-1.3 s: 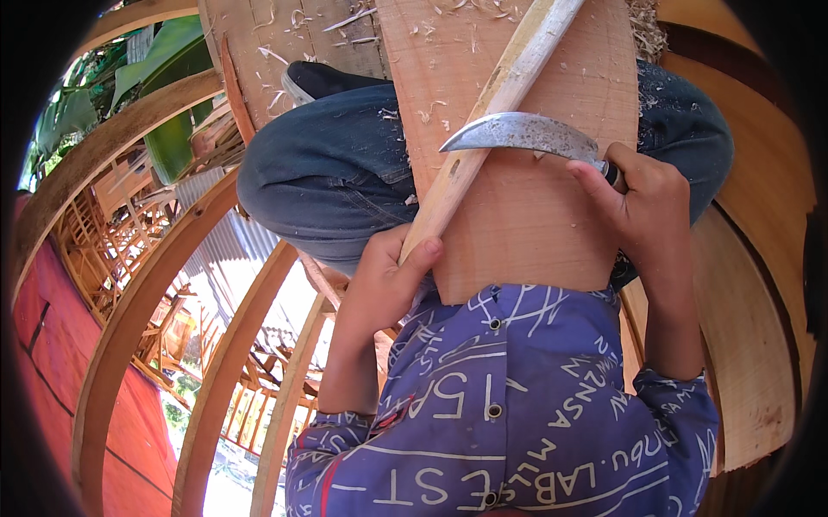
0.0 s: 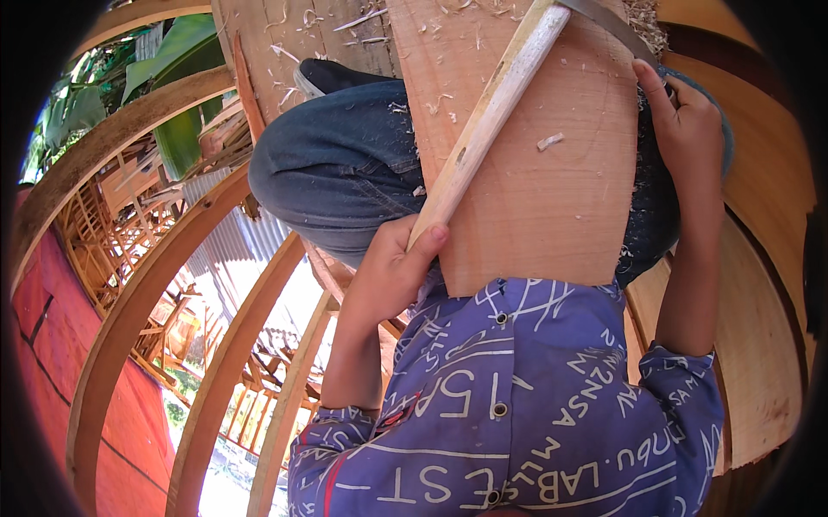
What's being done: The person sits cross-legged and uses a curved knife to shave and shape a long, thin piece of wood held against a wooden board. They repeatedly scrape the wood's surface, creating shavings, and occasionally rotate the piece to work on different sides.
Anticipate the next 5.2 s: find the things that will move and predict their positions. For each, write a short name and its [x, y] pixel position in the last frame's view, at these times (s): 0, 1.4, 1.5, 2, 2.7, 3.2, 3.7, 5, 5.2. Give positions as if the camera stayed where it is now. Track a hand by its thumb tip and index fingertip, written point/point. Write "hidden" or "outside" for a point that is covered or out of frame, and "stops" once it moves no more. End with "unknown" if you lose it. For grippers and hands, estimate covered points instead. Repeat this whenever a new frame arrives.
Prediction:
long pale wooden stick: [515, 71] [502, 67] [500, 69] [499, 60] [488, 66] [484, 63] [502, 40] [504, 51] [497, 51]
curved knife: [618, 28] [581, 38] [580, 38] [592, 15] [542, 42] [553, 9] [496, 94] [580, 62] [547, 84]
left hand: [444, 222]/[445, 250] [427, 207]/[435, 257] [428, 207]/[434, 257] [427, 204]/[425, 251] [421, 207]/[427, 253] [430, 197]/[431, 246] [429, 217]/[432, 238] [419, 255]/[412, 250] [419, 255]/[410, 250]
right hand: [634, 70]/[661, 106] [599, 70]/[635, 110] [597, 68]/[635, 107] [609, 53]/[642, 95] [564, 75]/[613, 101] [574, 38]/[620, 62] [550, 144]/[562, 142] [616, 136]/[596, 126] [588, 150]/[571, 150]

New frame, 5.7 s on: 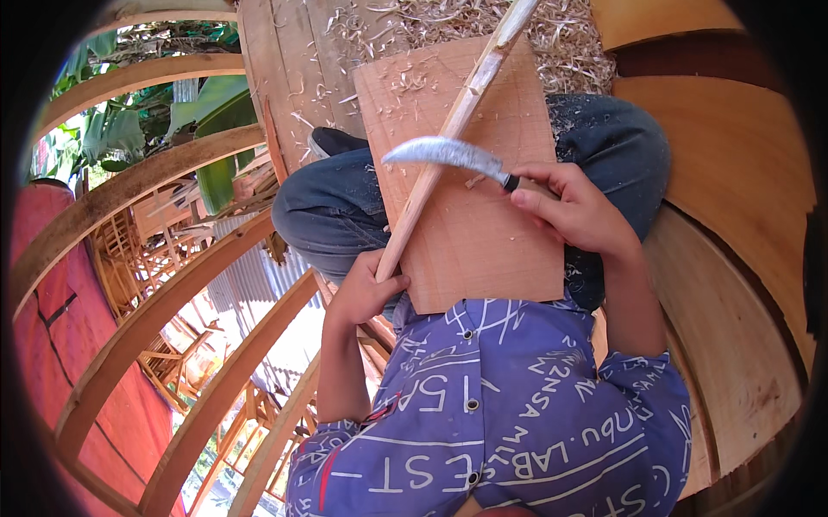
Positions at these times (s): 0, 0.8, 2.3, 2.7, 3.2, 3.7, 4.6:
long pale wooden stick: [463, 110] [455, 121] [440, 86] [461, 104] [432, 58] [460, 5] outside
curved knife: [466, 155] [492, 117] [544, 66] [549, 97] [562, 106] outside [536, 31]
left hand: [407, 283]/[403, 276] [405, 286]/[401, 279] [396, 287]/[376, 282] [410, 311]/[389, 300] [412, 329]/[385, 322] [417, 276]/[401, 274] [438, 246]/[411, 205]
right hand: [531, 157]/[520, 155] [531, 181]/[521, 181] [551, 164]/[551, 157] [558, 185]/[564, 182] [584, 178]/[589, 187] [495, 33]/[514, 47] [521, 92]/[541, 92]

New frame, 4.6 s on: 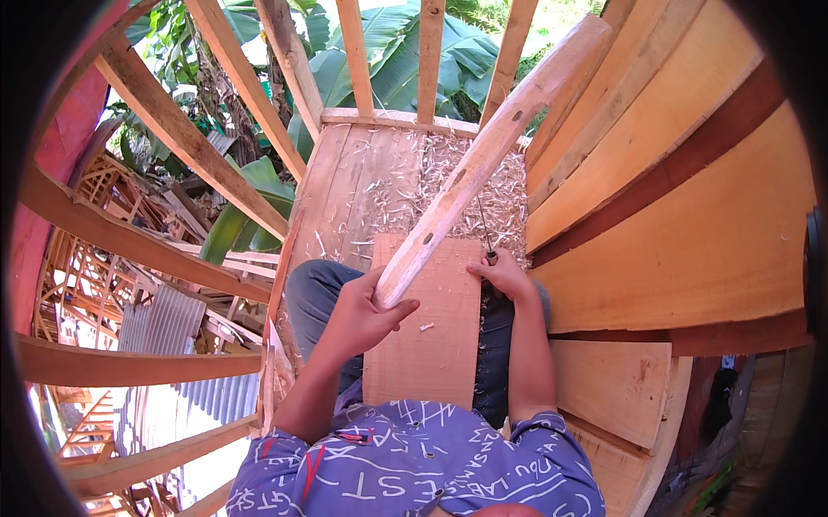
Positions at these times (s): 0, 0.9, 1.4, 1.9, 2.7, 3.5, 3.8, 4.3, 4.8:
long pale wooden stick: [481, 160] [486, 171] [499, 195] [475, 202] [481, 225] [453, 228] [460, 229] [468, 247] [449, 221]
curved knife: [486, 233] [460, 268] [506, 240] [461, 286] [475, 269] [454, 277] [483, 258] [463, 269] [442, 280]
left hand: [416, 304]/[405, 286] [423, 300]/[410, 290] [433, 326]/[419, 312] [429, 318]/[426, 298] [428, 338]/[420, 322] [412, 334]/[404, 316] [431, 335]/[423, 318] [425, 352]/[420, 333] [401, 330]/[394, 313]
right hand: [468, 267]/[479, 270] [469, 269]/[481, 275] [522, 238]/[528, 251] [454, 290]/[476, 301] [469, 272]/[504, 283] [448, 286]/[479, 292] [479, 262]/[497, 269] [538, 228]/[544, 261] [438, 289]/[471, 297]

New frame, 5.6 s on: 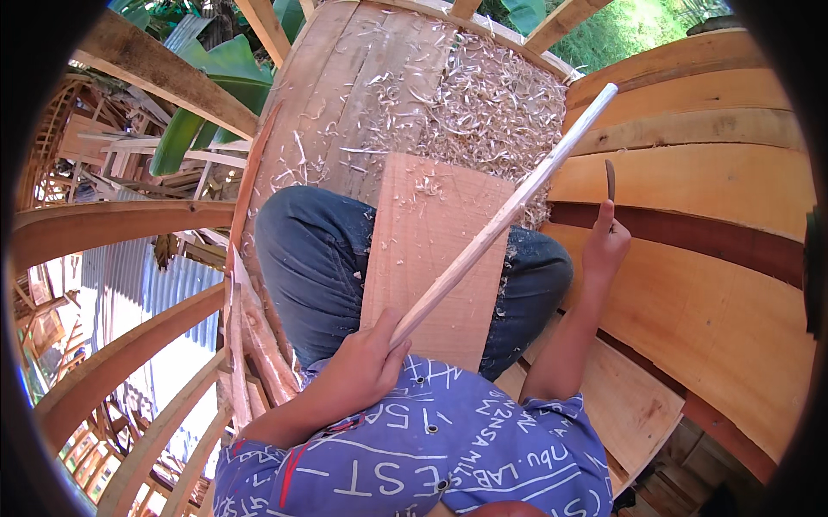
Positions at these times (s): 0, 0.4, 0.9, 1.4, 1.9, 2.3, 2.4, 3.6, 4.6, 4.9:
long pale wooden stick: [508, 212] [515, 209] [491, 204] [499, 209] [510, 245] [482, 172] [521, 174] [589, 219] [504, 179] [510, 190]
curved knife: [611, 185] [529, 202] [519, 210] [496, 232] [604, 179] [495, 231] [495, 236] [547, 274] [493, 240] [500, 243]
left hand: [405, 342]/[402, 317] [418, 341]/[413, 318] [411, 348]/[408, 326] [417, 340]/[410, 321] [410, 359]/[405, 336] [411, 314]/[410, 288] [426, 316]/[427, 297] [471, 364]/[459, 350] [424, 348]/[411, 333] [430, 338]/[420, 323]
right hand: [599, 197]/[596, 238] [519, 215]/[541, 239] [523, 225]/[537, 246] [487, 244]/[527, 256] [582, 191]/[585, 231] [479, 246]/[486, 248] [472, 246]/[474, 235] [539, 292]/[563, 305] [497, 258]/[514, 271] [491, 261]/[528, 271]

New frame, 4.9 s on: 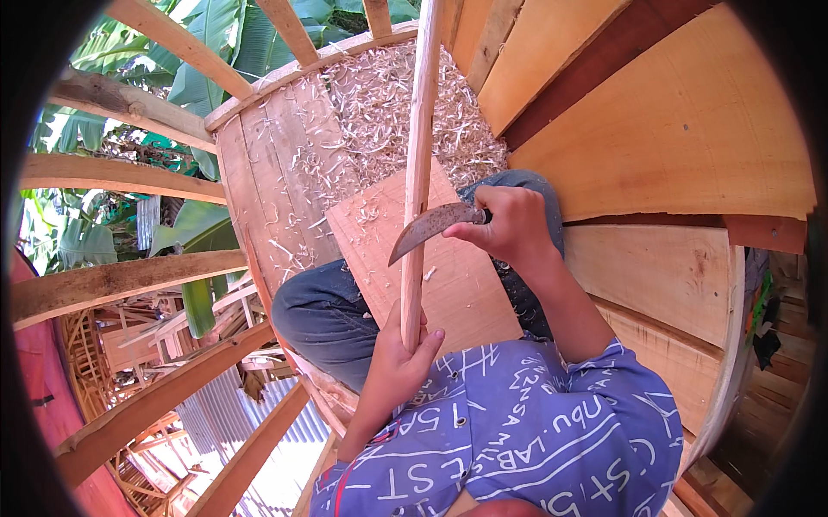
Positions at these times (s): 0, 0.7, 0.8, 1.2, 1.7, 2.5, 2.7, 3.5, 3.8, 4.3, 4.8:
long pale wooden stick: [418, 171] [436, 175] [410, 181] [420, 172] [426, 170] [441, 189] [441, 185] [435, 192] [402, 206] [426, 179] [430, 185]
curved knife: [444, 217] [494, 147] [457, 205] [451, 232] [458, 231] [457, 224] [461, 214] [466, 169] [428, 194] [435, 197] [432, 229]
left hand: [440, 332]/[424, 325] [450, 348]/[435, 341] [446, 336]/[431, 331] [438, 320]/[420, 316] [445, 338]/[425, 333] [441, 335]/[426, 327] [445, 334]/[426, 326] [437, 349]/[421, 341] [416, 345]/[404, 337] [416, 336]/[406, 329] [410, 323]/[403, 314]
right hand: [440, 238]/[492, 219] [492, 170]/[518, 191] [461, 218]/[494, 223] [447, 252]/[493, 232] [453, 242]/[501, 230] [453, 246]/[498, 231] [455, 232]/[504, 217] [459, 183]/[510, 193] [438, 212]/[454, 217] [454, 211]/[471, 212] [474, 255]/[459, 252]

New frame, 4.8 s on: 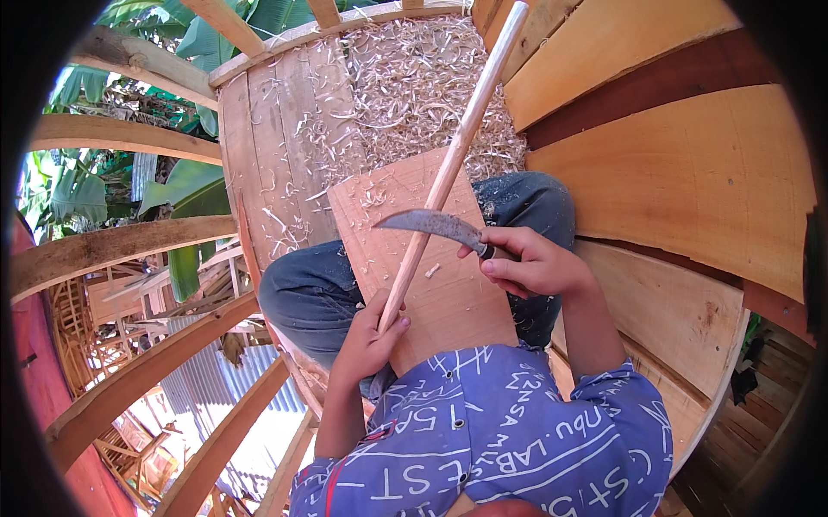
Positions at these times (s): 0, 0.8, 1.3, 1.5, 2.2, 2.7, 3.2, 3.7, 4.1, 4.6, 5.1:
long pale wooden stick: [446, 174] [461, 168] [464, 175] [469, 168] [456, 170] [464, 171] [468, 171] [458, 170] [474, 159] [487, 182] [459, 153]
curved knife: [445, 225] [470, 188] [477, 180] [494, 157] [465, 210] [498, 156] [502, 148] [478, 202] [477, 167] [508, 154] [463, 237]
left hand: [406, 318]/[399, 307] [410, 314]/[406, 296] [411, 315]/[407, 299] [411, 315]/[407, 300] [408, 312]/[404, 299] [411, 312]/[406, 301] [411, 312]/[408, 300] [410, 311]/[405, 299] [414, 308]/[411, 294] [457, 325]/[448, 300] [442, 342]/[430, 312]
right hand: [486, 261]/[470, 254] [505, 233]/[493, 232] [510, 222]/[499, 229] [517, 215]/[505, 223] [502, 232]/[494, 241] [508, 221]/[507, 231] [530, 191]/[523, 200] [517, 216]/[514, 219] [476, 207]/[484, 176] [468, 218]/[461, 204] [464, 240]/[471, 235]

